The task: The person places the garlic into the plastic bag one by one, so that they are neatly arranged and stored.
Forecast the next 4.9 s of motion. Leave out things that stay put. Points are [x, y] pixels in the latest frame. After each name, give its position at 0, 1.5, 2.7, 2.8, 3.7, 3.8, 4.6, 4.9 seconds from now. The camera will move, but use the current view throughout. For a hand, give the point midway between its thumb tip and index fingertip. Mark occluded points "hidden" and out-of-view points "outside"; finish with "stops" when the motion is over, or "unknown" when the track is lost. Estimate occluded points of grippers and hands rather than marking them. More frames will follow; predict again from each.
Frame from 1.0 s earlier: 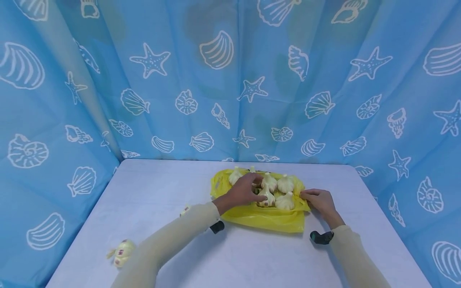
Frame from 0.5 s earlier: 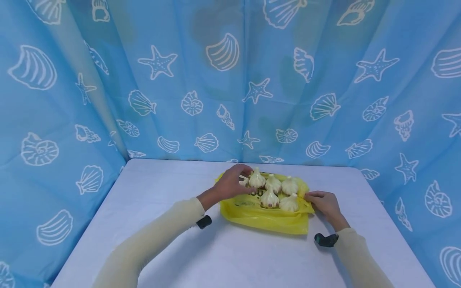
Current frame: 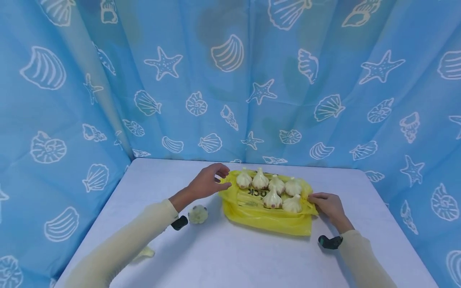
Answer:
white garlic bulb: [198, 214] [197, 214] [204, 201] [203, 201] [204, 197] [204, 196] [225, 184] [237, 187]
left hand: [234, 177] [206, 204] [210, 200] [210, 200] [212, 197] [212, 195] [232, 184] [243, 186]

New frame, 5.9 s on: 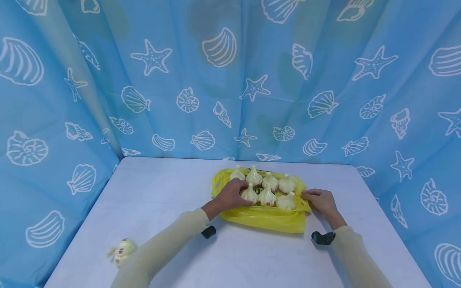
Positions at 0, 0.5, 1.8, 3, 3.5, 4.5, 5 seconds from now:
white garlic bulb with purple marks: [125, 251] [125, 251] [125, 251] [125, 251] [125, 251] [125, 257] [141, 245]
left hand: [255, 194] [255, 195] [256, 194] [191, 195] [153, 245] [139, 249] [156, 238]

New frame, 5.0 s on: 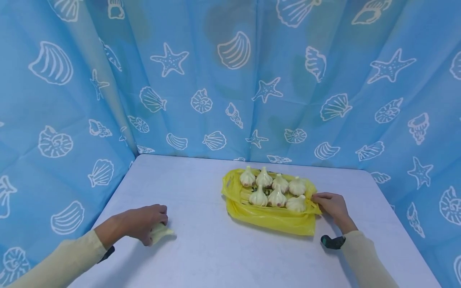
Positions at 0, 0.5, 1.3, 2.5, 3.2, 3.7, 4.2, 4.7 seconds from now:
white garlic bulb with purple marks: [158, 233] [190, 208] [230, 182] [242, 192] stops
left hand: [168, 233] [199, 208] [237, 181] [247, 190] stops

